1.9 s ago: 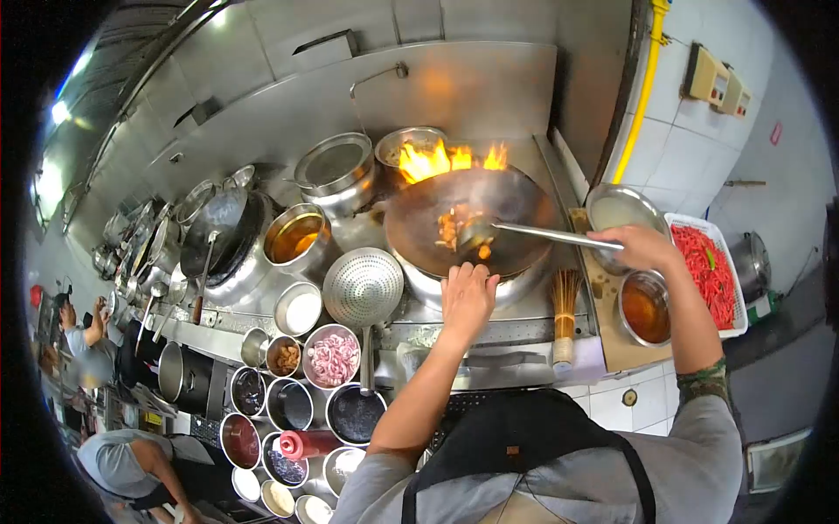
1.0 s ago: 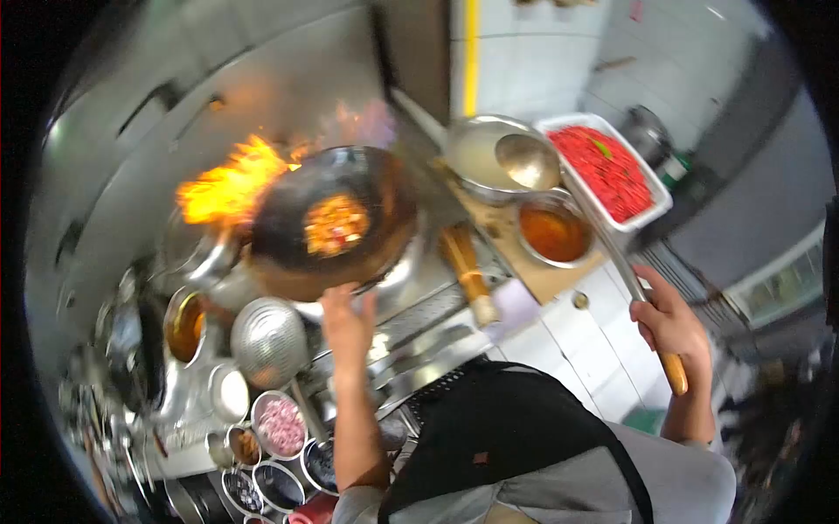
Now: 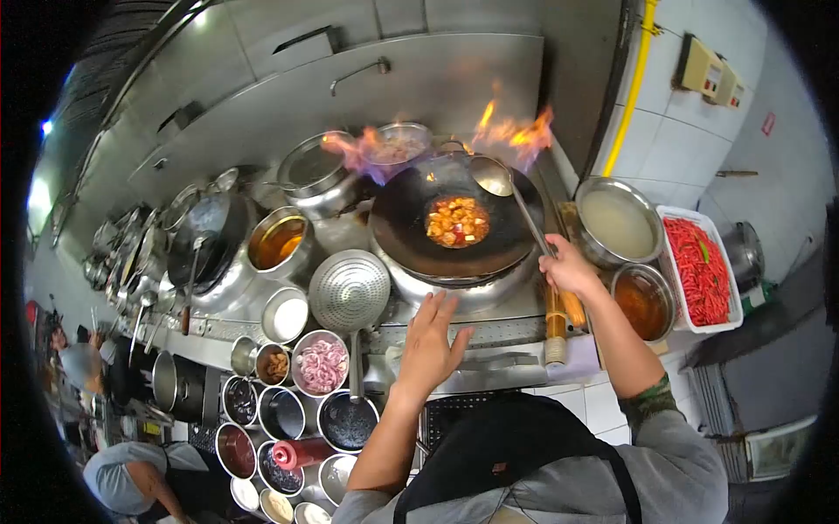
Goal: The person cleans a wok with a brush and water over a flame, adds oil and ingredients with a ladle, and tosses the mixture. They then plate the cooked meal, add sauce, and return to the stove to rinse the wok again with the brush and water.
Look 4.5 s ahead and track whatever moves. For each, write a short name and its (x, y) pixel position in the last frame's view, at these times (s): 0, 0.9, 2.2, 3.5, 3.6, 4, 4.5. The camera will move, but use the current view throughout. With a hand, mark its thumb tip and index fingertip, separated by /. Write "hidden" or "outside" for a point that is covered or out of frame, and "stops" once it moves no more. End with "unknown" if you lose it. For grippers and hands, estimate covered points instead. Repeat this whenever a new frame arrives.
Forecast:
black wok: (456, 217) (468, 227) (464, 206) (470, 216) (468, 215) (463, 222) (467, 231)
long steel ladle with wooden handle: (531, 229) (550, 242) (547, 230) (543, 265) (529, 252) (565, 229) (518, 243)
gray cloth: (396, 356) (396, 356) (409, 362) (481, 297) (479, 317) (473, 304) (448, 324)
left hand: (469, 330)/(452, 299) (493, 285)/(481, 287) (414, 365)/(385, 355) (471, 280)/(475, 282) (470, 302)/(471, 297) (460, 282)/(467, 281) (459, 318)/(456, 307)
right hand: (540, 262)/(542, 241) (615, 268)/(593, 249) (571, 282)/(570, 256) (582, 300)/(565, 270) (565, 295)/(552, 264) (601, 260)/(586, 240) (545, 241)/(535, 249)

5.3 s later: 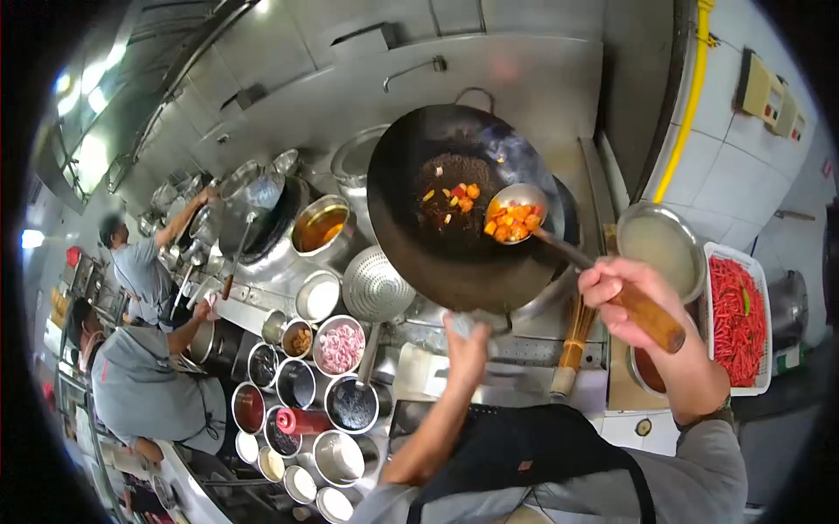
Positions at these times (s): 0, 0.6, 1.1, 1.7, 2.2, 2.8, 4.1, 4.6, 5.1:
black wok: (465, 210) (474, 254) (468, 259) (452, 279) (463, 265) (477, 248) (463, 264) stops
long steel ladle with wooden handle: (574, 255) (536, 290) (482, 352) (505, 332) (488, 332) (515, 303) (312, 508) outside outside
gray cloth: (467, 325) (448, 364) (423, 402) (376, 410) (400, 409) (429, 371) hidden hidden hidden
left hand: (480, 324)/(467, 311) (456, 338)/(459, 332) (475, 370)/(453, 352) (458, 357)/(459, 345) (473, 378)/(448, 359) (464, 309)/(471, 307) (400, 502)/(361, 498) outside outside
right hand: (605, 265)/(599, 279) (570, 311)/(549, 307) (520, 362)/(508, 372) (544, 357)/(519, 355) (526, 354)/(529, 363) (553, 343)/(531, 328) (389, 515)/(358, 503) outside outside

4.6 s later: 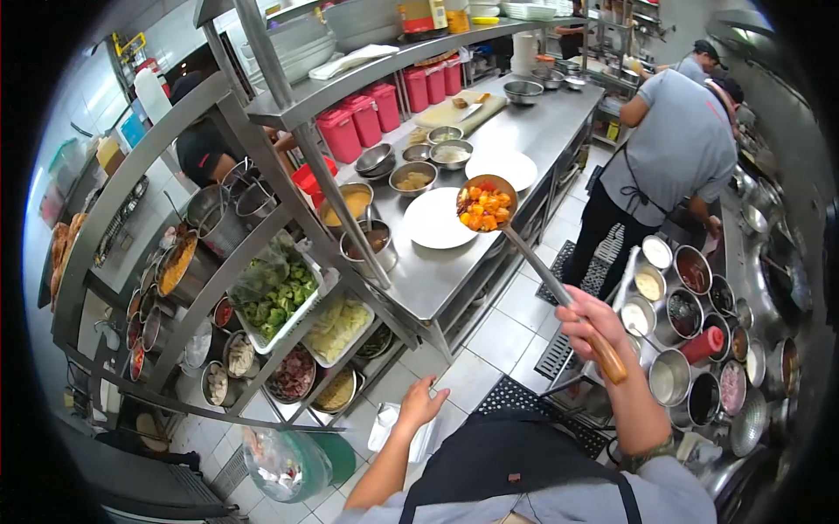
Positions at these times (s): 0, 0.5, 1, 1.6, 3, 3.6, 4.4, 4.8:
long steel ladle with wooden handle: (537, 269) (493, 238) (496, 223) (492, 220) (524, 231) (723, 308) (716, 302) (751, 296)
steel ingredient bowl: (413, 178) (413, 178) (413, 178) (413, 178) (411, 160) (632, 244) (617, 247) (700, 246)
left hand: (446, 392)/(432, 378) (452, 404)/(441, 393) (461, 342)/(450, 331) (403, 197)/(399, 198) (398, 183)/(397, 181) (602, 255)/(600, 254) (588, 255)/(585, 254) (684, 242)/(681, 243)
right hand: (575, 305)/(558, 288) (524, 273)/(514, 251) (536, 261)/(522, 238) (524, 266)/(518, 243) (554, 286)/(541, 270) (713, 344)/(721, 324) (717, 318)/(716, 315) (757, 330)/(754, 330)

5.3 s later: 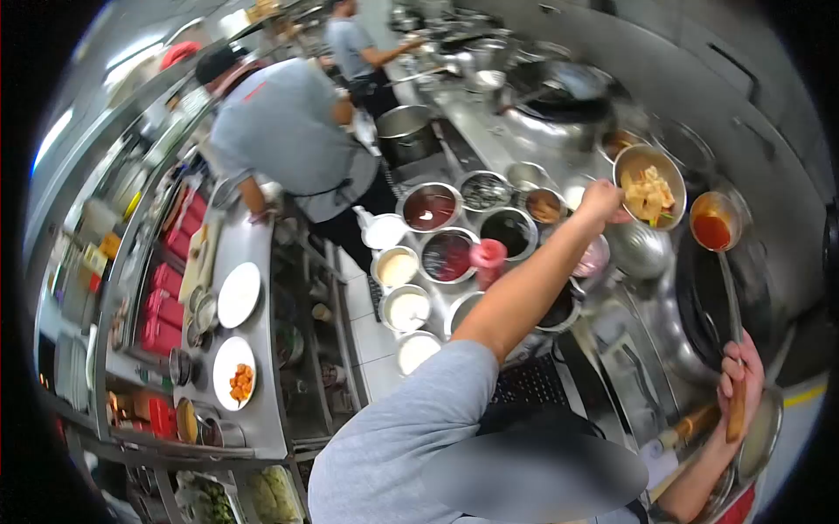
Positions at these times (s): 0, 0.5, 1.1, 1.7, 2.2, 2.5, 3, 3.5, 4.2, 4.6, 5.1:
long steel ladle with wooden handle: (732, 308) (758, 350) (766, 370) (759, 362) (741, 346) (741, 337) (738, 335) (723, 344) (732, 342) (753, 348) (730, 297)
steel ingredient bowl: (649, 187) (729, 252) (753, 251) (741, 246) (423, 148) (223, 312) (192, 365) hidden hidden hidden hidden
left hand: (620, 193)/(621, 192) (714, 248)/(711, 247) (739, 246)/(742, 232) (721, 245)/(719, 245) (410, 202)/(407, 203) (234, 335)/(234, 335) (198, 375)/(201, 374) (225, 318)/(226, 312) (540, 203)/(539, 195) (541, 197)/(535, 200) (537, 208)/(532, 207)
right hand: (741, 343)/(738, 318) (743, 397)/(758, 373) (750, 423)/(766, 395) (744, 417)/(762, 386) (733, 390)/(744, 371) (738, 370)/(743, 361) (730, 372)/(729, 372) (711, 386)/(713, 381) (717, 401)/(729, 386) (731, 410)/(741, 396) (718, 371)/(721, 354)

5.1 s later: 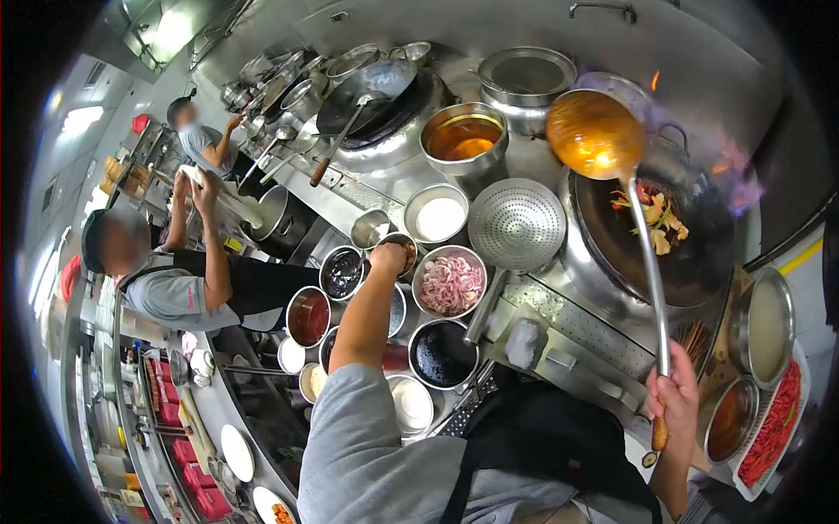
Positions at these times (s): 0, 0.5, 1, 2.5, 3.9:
long steel ladle with wooden handle: (652, 269) (514, 274) (492, 279) (483, 267) (725, 311)
small steel cup: (371, 228) (371, 228) (371, 228) (371, 228) (668, 162)
left hand: (400, 257)/(397, 257) (397, 258)/(395, 254) (392, 220)/(388, 226) (403, 218)/(404, 214) (646, 176)/(646, 165)
right hand: (660, 378)/(664, 340) (552, 348)/(548, 320) (530, 329)/(520, 313) (521, 323)/(512, 304) (723, 398)/(737, 366)

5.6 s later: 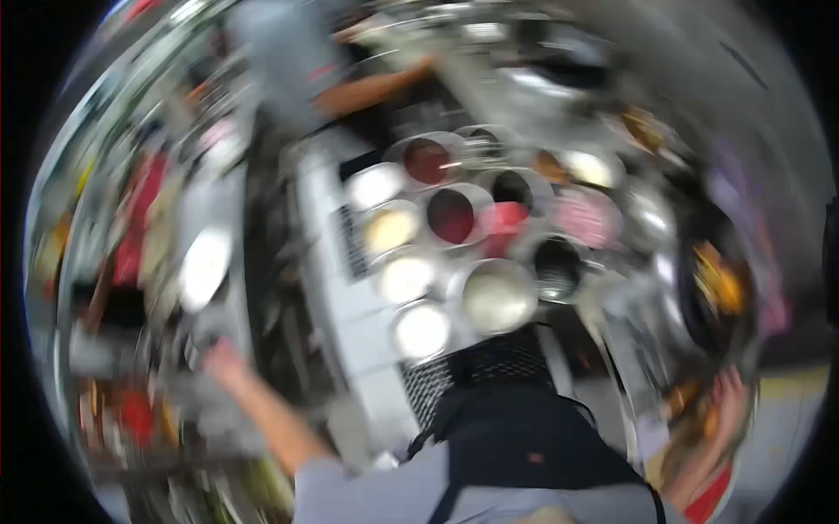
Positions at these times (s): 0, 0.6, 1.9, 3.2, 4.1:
black wok: (714, 282) (714, 282) (723, 282) (728, 271) (728, 271)
long steel ladle with wooden handle: hidden (743, 328) (756, 331) (716, 157) (685, 218)
left hand: (228, 348)/(224, 349) (718, 333)/(728, 309) (727, 324)/(727, 316) (691, 308)/(691, 278) (646, 310)/(645, 289)
right hand: (725, 372)/(728, 361) (733, 368)/(743, 351) (750, 376)/(754, 360) (709, 177)/(710, 173) (692, 291)/(701, 265)

